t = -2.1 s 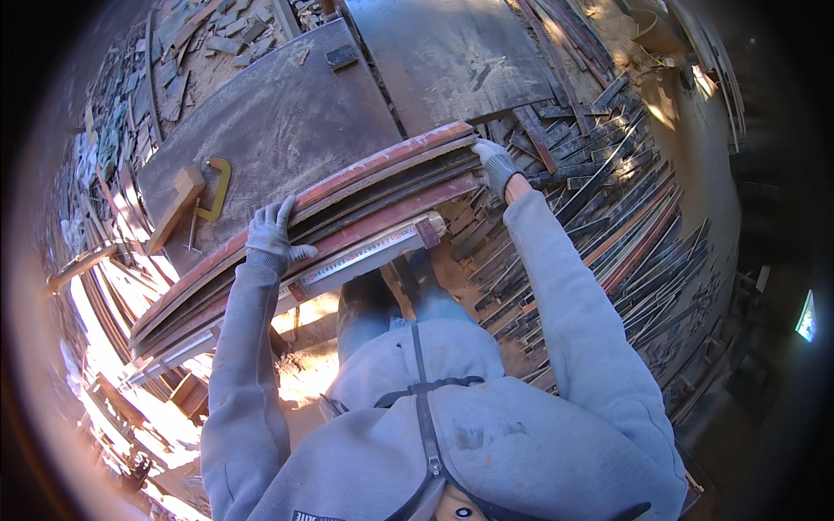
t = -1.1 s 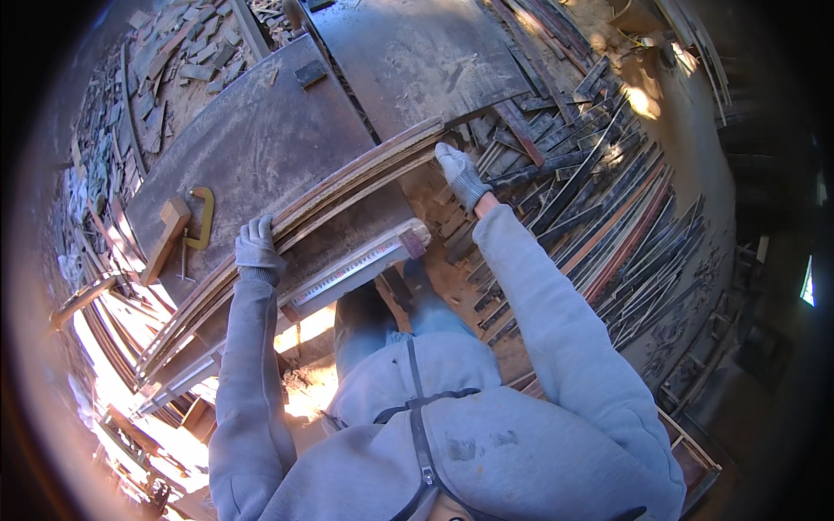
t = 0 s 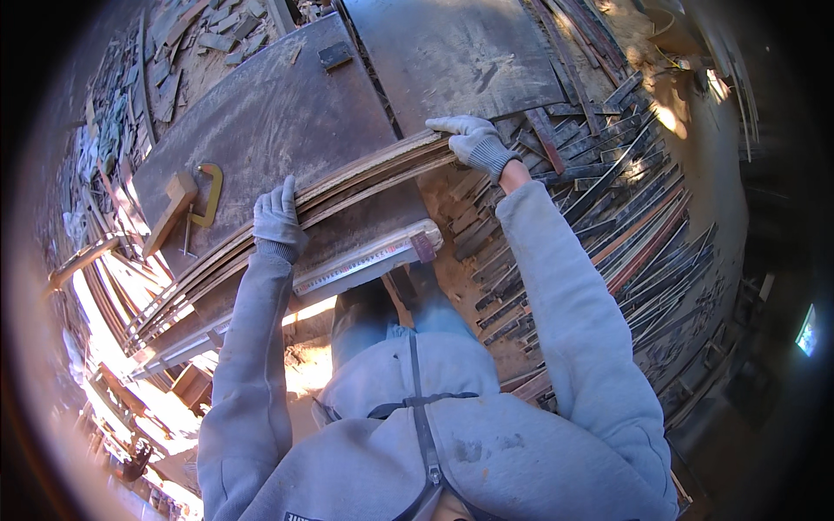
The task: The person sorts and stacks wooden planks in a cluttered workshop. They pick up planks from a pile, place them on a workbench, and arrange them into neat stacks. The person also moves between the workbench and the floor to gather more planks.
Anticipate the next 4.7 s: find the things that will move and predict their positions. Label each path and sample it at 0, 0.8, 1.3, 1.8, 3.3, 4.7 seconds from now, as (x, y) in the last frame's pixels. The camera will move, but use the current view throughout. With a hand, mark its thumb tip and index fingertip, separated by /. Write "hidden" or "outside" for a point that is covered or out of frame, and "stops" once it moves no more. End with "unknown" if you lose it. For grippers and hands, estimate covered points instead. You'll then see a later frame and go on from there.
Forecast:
bundle of red plywood strips: (276, 227) (274, 229) (253, 247) (258, 235) (251, 231) (248, 222)
sliding metal saw table: (271, 150) (271, 150) (271, 150) (271, 150) (270, 128) (263, 124)
left hand: (309, 229)/(288, 175) (307, 230)/(294, 183) (305, 219)/(302, 190) (327, 216)/(320, 182) (284, 223)/(275, 191) (281, 211)/(270, 180)
right hand: (456, 138)/(430, 124) (445, 155)/(456, 136) (460, 146)/(468, 131) (399, 184)/(375, 134) (342, 192)/(332, 169) (333, 194)/(329, 164)

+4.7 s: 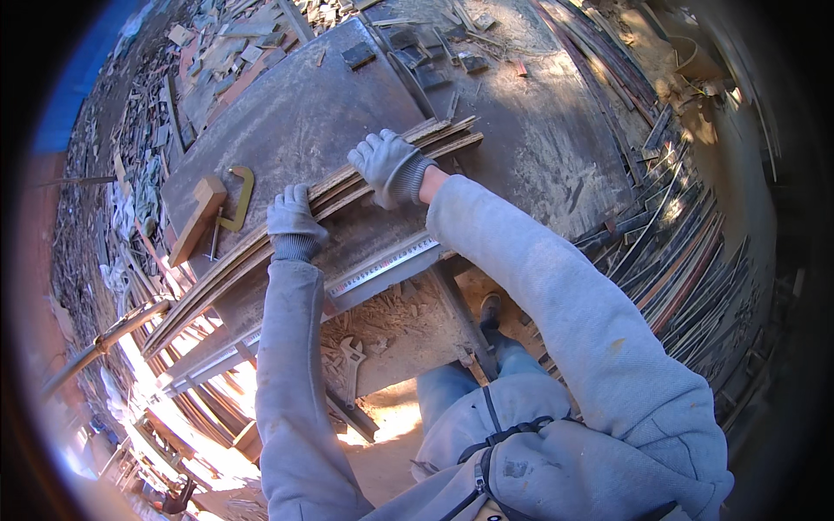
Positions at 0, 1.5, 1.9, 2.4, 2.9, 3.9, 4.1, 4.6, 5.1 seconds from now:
bundle of red plywood strips: (280, 228) (278, 248) (272, 258) (273, 265) (270, 259) (186, 322) (128, 402) (268, 312) (279, 288)
sliding metal saw table: (297, 143) (301, 172) (303, 186) stops
small plywood offcuts: hidden (432, 95) outside hidden hidden hidden hidden hidden hidden
left hand: (317, 223)/(305, 189) (329, 244)/(316, 209) (334, 241)/(324, 212) (352, 238)/(338, 206) (362, 219)/(342, 183) (203, 381)/(210, 338) (184, 424)/(159, 408) (265, 356)/(229, 335) (278, 310)/(271, 286)
right hand: (372, 194)/(365, 161) (434, 113)/(423, 81) (371, 30)/(379, 11) (294, 25)/outside (405, 186)/(380, 154) (461, 362)/(438, 305) (303, 448)/(257, 350) (299, 264)/(304, 248) (313, 295)/(290, 241)

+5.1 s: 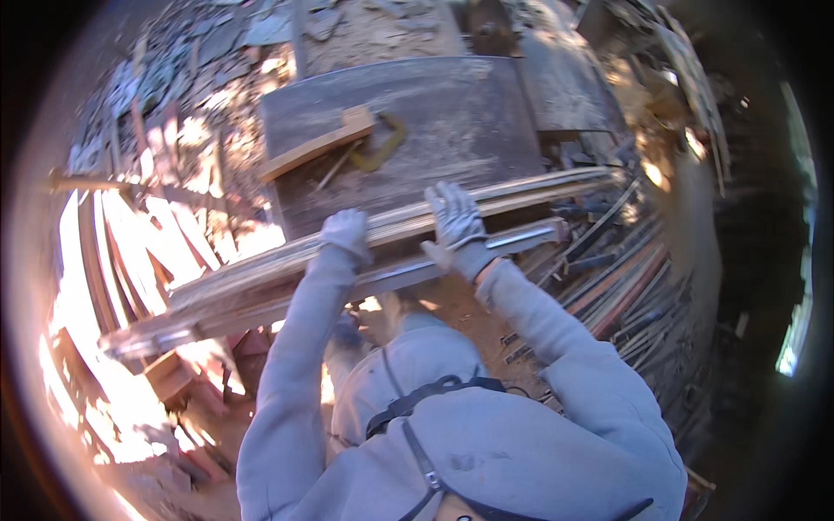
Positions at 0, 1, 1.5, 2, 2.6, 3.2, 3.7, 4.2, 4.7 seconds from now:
bundle of red plywood strips: (384, 229) (315, 260) (310, 268) (349, 257) (425, 223) (463, 210) (458, 202) (453, 202) (408, 217)
sliding metal saw table: (401, 146) (401, 146) (401, 146) (401, 146) (401, 146) (420, 137) (429, 120) (435, 118) (397, 134)
left hand: (365, 250)/(362, 225) (195, 288)/(199, 281) (198, 305)/(196, 287) (226, 303)/(196, 266) (372, 278)/(368, 230) (365, 274)/(364, 227) (431, 242)/(435, 194) (428, 235)/(438, 191) (444, 245)/(441, 201)
right hand: (427, 245)/(432, 192) (449, 240)/(435, 206) (443, 245)/(428, 209) (443, 248)/(423, 214) (415, 236)/(416, 204) (467, 210)/(474, 192) (464, 203)/(475, 188) (464, 198)/(475, 181) (463, 220)/(473, 188)

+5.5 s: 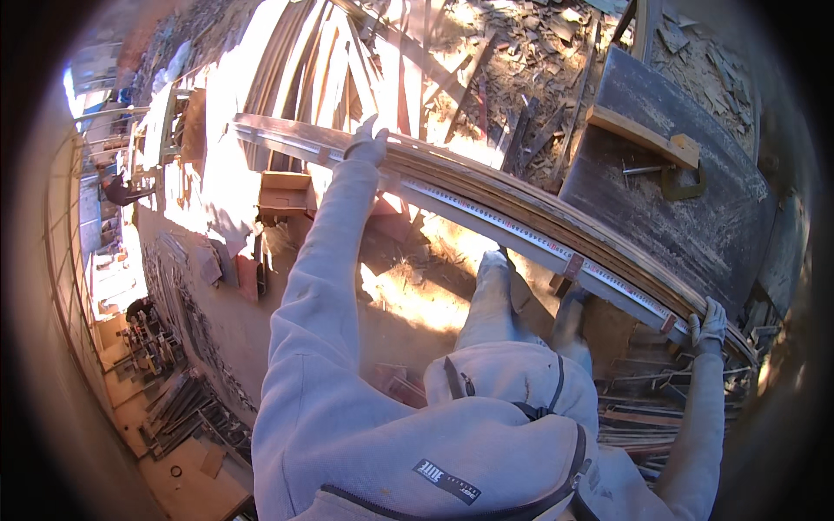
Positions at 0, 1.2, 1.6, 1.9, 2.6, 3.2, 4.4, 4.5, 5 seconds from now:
bundle of red plywood strips: (584, 232) (602, 246) (603, 246) (614, 263) (680, 310) (717, 297) (704, 253) stops
sliding metal saw table: (671, 195) (671, 195) (671, 195) (671, 195) (723, 241) (728, 216) (715, 182) (715, 181) (715, 176)
left hand: (387, 128)/(374, 114) (473, 170)/(468, 168) (478, 172)/(474, 171) (540, 216)/(512, 154) (639, 316)/(676, 287) (636, 277)/(678, 248) (660, 262)/(694, 227) stops
right hand: (694, 316)/(709, 297) (720, 337)/(722, 304) (723, 338)/(725, 305) (718, 343)/(721, 307) (683, 334)/(705, 312) (693, 302)/(712, 282) (690, 259)/(713, 245) stops

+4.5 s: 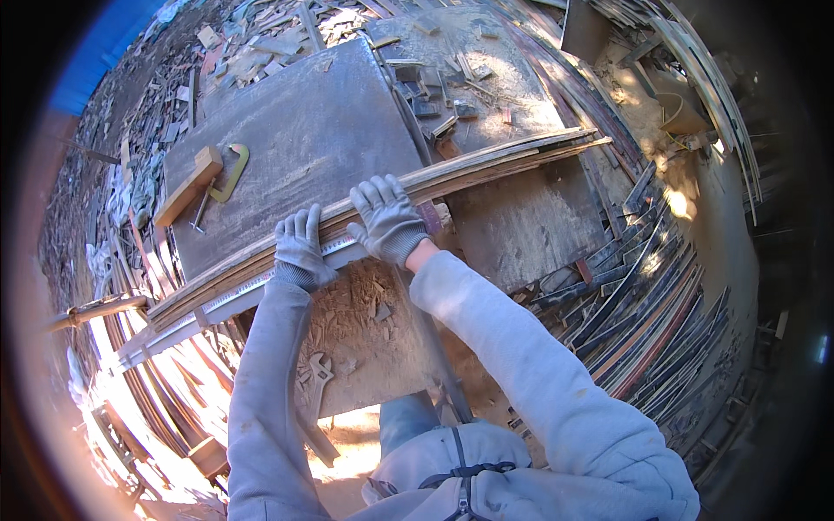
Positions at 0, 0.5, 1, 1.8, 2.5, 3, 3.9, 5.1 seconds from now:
bundle of red plywood strips: (362, 207) (361, 204) (358, 204) (290, 264) (293, 339) (341, 302) (727, 381) (783, 278)
sliding metal saw table: (297, 147) (294, 144) (295, 144) (297, 157) (281, 191) (326, 170) (326, 170) hidden
left hand: (343, 273)/(315, 204) (336, 267)/(314, 201) (341, 261)/(313, 196) (364, 287)/(335, 220) (432, 373)/(383, 266) (373, 362)/(351, 298) (738, 392)/(725, 380) (786, 281)/(774, 272)
right hand: (350, 230)/(355, 189) (346, 224)/(352, 182) (346, 219)/(353, 180) (377, 250)/(381, 203) (509, 233)/(517, 240) (522, 216)/(535, 233) (720, 400)/(700, 386) (786, 280)/(777, 275)

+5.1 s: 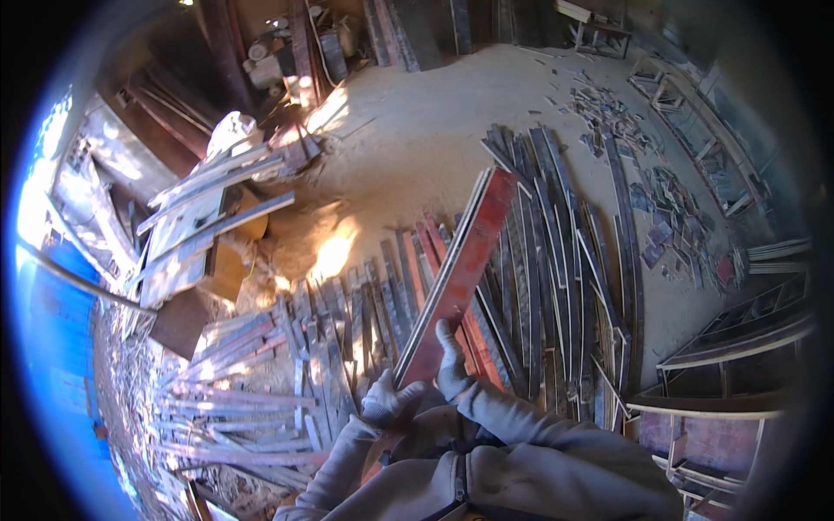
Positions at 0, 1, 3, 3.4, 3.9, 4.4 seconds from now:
bundle of red plywood strips: (440, 319) (482, 62) outside outside outside outside
left hand: (423, 384)/(405, 376) (454, 86)/(443, 76) (574, 6)/(574, 2) outside outside (578, 2)/(574, 1)
right hand: (443, 326)/(430, 322) (495, 62)/(483, 57) outside outside outside outside

